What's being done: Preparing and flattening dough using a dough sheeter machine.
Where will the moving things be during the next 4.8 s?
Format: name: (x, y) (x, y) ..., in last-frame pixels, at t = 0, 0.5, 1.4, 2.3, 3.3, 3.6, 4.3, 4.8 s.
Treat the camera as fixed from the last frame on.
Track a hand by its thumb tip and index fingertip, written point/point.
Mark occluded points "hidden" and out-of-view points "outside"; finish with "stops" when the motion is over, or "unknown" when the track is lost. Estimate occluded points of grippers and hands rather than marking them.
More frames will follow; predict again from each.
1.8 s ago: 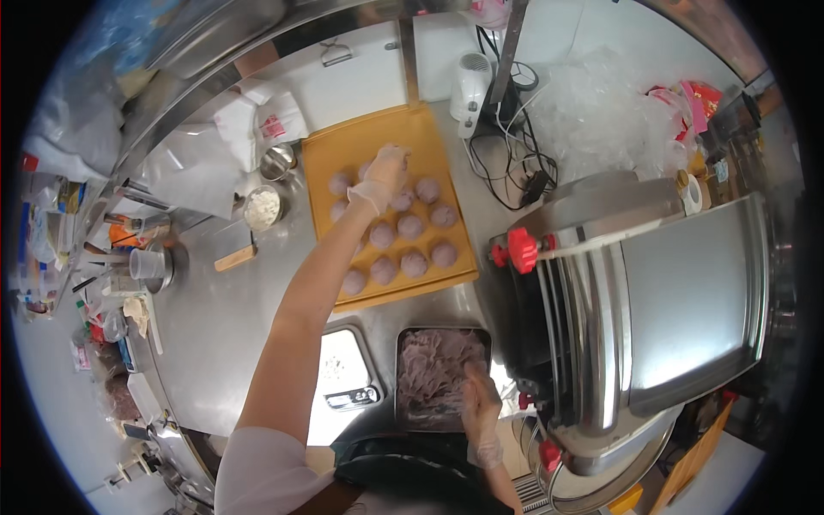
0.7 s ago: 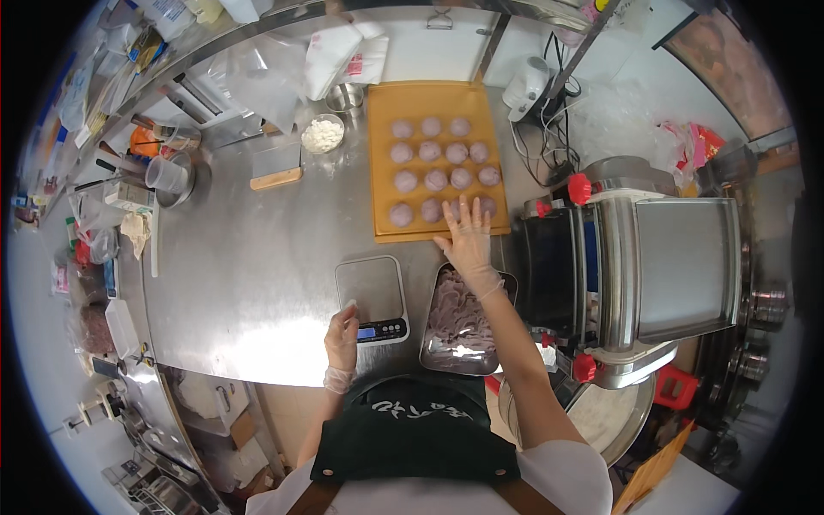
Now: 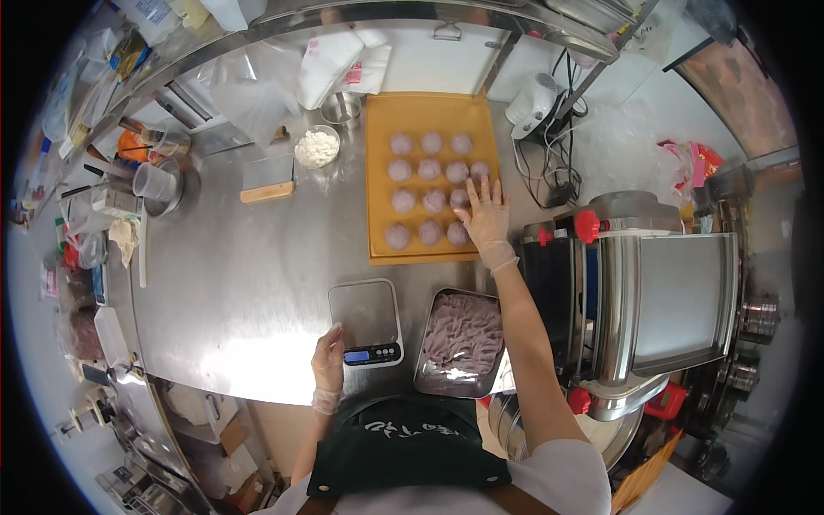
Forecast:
metal tray of purple taro paste: (461, 342) (461, 342) (456, 338) (451, 408) (536, 508) (571, 498) (619, 481) (615, 482)
left hand: (341, 344)/(338, 328) (343, 348)/(340, 333) (413, 378)/(397, 375) (411, 442)/(415, 423) (519, 508)/(518, 500) (563, 493)/(556, 489) (618, 465)/(614, 464) (624, 465)/(622, 461)
right hand: (457, 212)/(470, 181) (464, 210)/(478, 180) (471, 386)/(460, 392) (436, 449)/(429, 445) outside/(499, 514) (545, 508)/(544, 502) (608, 482)/(610, 477) (614, 470)/(616, 466)

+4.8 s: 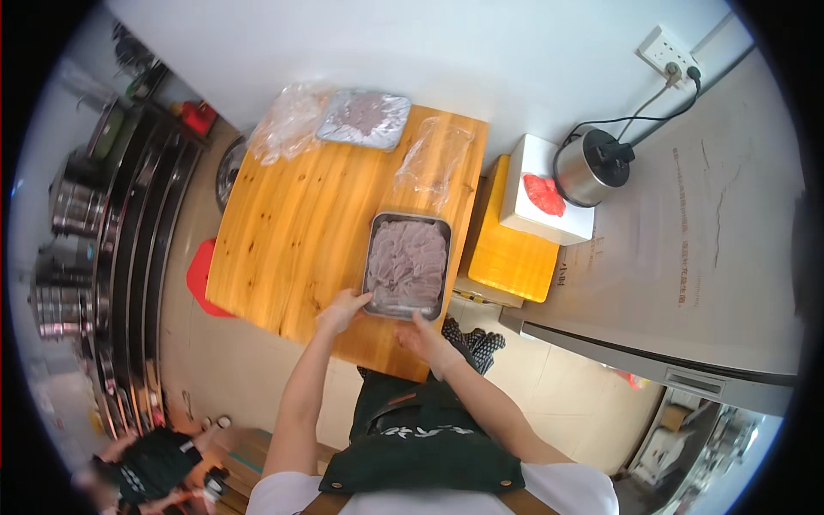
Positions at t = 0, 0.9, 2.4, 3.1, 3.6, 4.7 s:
clear plastic wrap sheet: (433, 161) (425, 172) (400, 252) (403, 271) stops
left hand: (368, 290)/(366, 295) (417, 121)/(414, 119) (361, 291)/(364, 285) (352, 243)/(344, 242) (365, 229)/(366, 230) (368, 227)/(374, 228)
right hand: (412, 321)/(402, 323) (467, 139)/(471, 142) (441, 308)/(440, 305) (450, 248)/(456, 252) (461, 237)/(457, 240) (461, 232)/(460, 234)

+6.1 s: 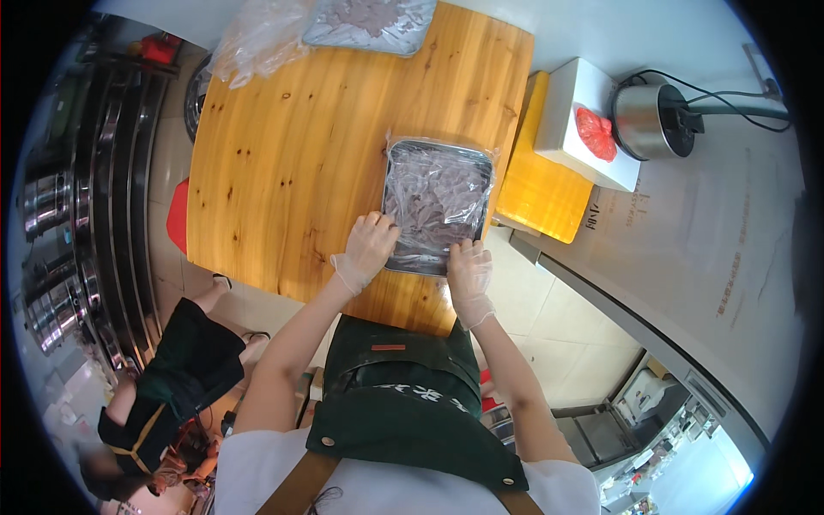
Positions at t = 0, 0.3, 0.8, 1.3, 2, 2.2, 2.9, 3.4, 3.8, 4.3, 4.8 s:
metal tray of purple taro paste: (435, 206) (435, 206) (435, 206) (435, 206) (433, 209) (440, 179) (517, 149) hidden hidden hidden hidden
clear plastic wrap sheet: (435, 206) (431, 208) (433, 208) (434, 206) (433, 208) (441, 178) (517, 149) hidden hidden hidden hidden
left hand: (392, 243)/(397, 231) (387, 267)/(394, 257) (382, 274)/(389, 265) (414, 256)/(415, 232) (428, 272)/(453, 256) (423, 232)/(459, 226) (492, 303)/(521, 287) (559, 289)/(560, 278) (646, 336)/(645, 330) (675, 381)/(676, 377) (708, 410)/(711, 411)
right hand: (453, 259)/(457, 256) (462, 280)/(461, 277) (469, 286)/(467, 279) (453, 250)/(474, 226) (501, 288)/(520, 268) (498, 341)/(520, 328) (459, 429)/(470, 433) (481, 424)/(478, 422) (536, 431)/(531, 429) (594, 450)/(590, 449) (647, 435)/(646, 433)

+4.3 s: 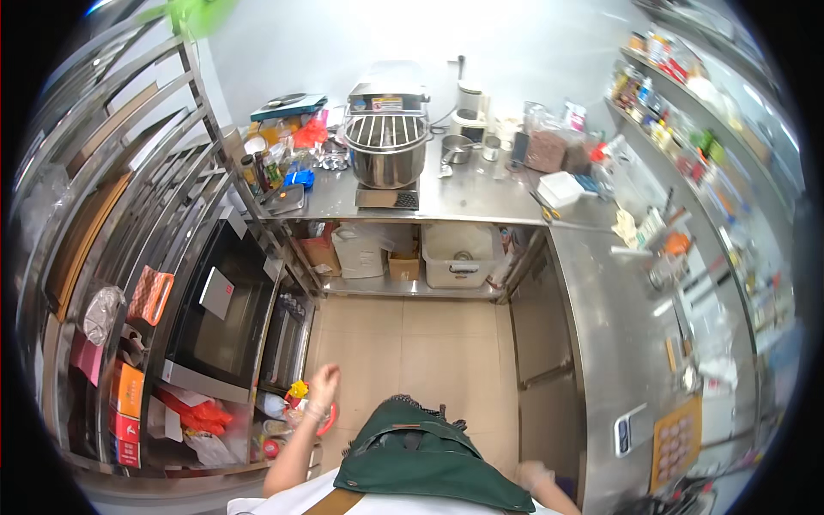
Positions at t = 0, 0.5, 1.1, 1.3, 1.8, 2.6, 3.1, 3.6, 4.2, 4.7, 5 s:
mixer wire safety guard: (385, 131) (388, 129) (395, 93) (393, 58) (377, 44) hidden hidden hidden hidden hidden hidden
left hand: (340, 374)/(339, 365) (395, 166)/(394, 151) (382, 111)/(391, 99) (385, 30)/(391, 27) (418, 19)/(411, 20) (355, 143)/(353, 144) (377, 188)/(378, 188) (389, 179)/(388, 182) (360, 135)/(358, 132) stops
right hand: (521, 473)/(525, 470) (505, 306)/(506, 299) (493, 194)/(490, 191) (469, 152)/(464, 145) (476, 143)/(472, 139) (422, 86)/(423, 94) (450, 80)/(447, 83) (423, 148)/(410, 144) (405, 169)/(404, 160) (412, 165)/(416, 160) (425, 168)/(425, 169)

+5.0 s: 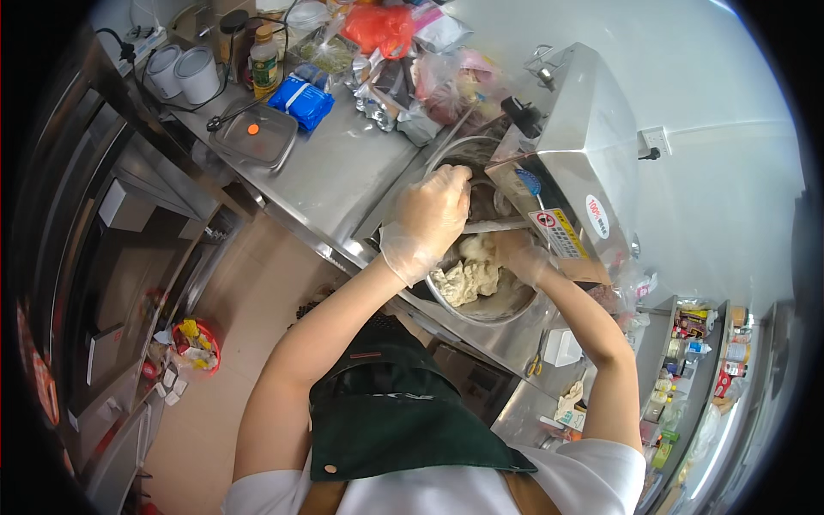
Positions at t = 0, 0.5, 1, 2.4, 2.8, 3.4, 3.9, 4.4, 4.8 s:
lump of white dough: (467, 276) (467, 276) (467, 276) (448, 271) (419, 262) (440, 280) (431, 253) (374, 296) (293, 336)
left hand: (471, 188)/(475, 179) (462, 188)/(465, 181) (459, 188)/(463, 179) (460, 187)/(463, 182) (463, 188)/(466, 182) (388, 206)/(398, 197) (388, 224)/(395, 206) (300, 313)/(353, 232) (233, 360)/(270, 277)
right hand: (495, 247)/(494, 240) (472, 223)/(470, 211) (490, 250)/(486, 239) (463, 248)/(456, 265) (419, 257)/(434, 226) (456, 298)/(436, 284) (432, 264)/(432, 227) (469, 267)/(456, 229) (441, 221)/(441, 216)

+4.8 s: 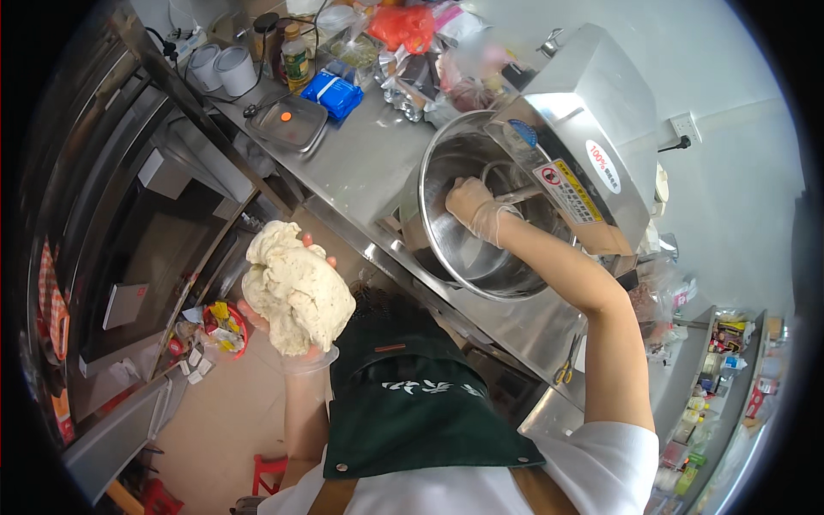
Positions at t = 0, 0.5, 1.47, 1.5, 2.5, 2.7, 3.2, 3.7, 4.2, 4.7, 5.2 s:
digital kitchen scale: hidden hidden outside outside outside outside outside (528, 458) (559, 428) stops
lump of white dough: (296, 290) (359, 293) (518, 472) (518, 472) outside outside (460, 499) (464, 478) (462, 469) outside outside
left hand: (236, 304)/(282, 235) (277, 293)/(376, 237) (553, 464)/(550, 474) (552, 464)/(548, 475) outside outside (485, 500)/(475, 505) (485, 468)/(484, 475) (484, 461)/(480, 464) outside outside
right hand: (463, 206)/(464, 201) (446, 304)/(445, 288) (541, 486)/(549, 486) (541, 487)/(549, 486) outside outside outside (517, 464)/(514, 458) (497, 479)/(505, 470) outside outside

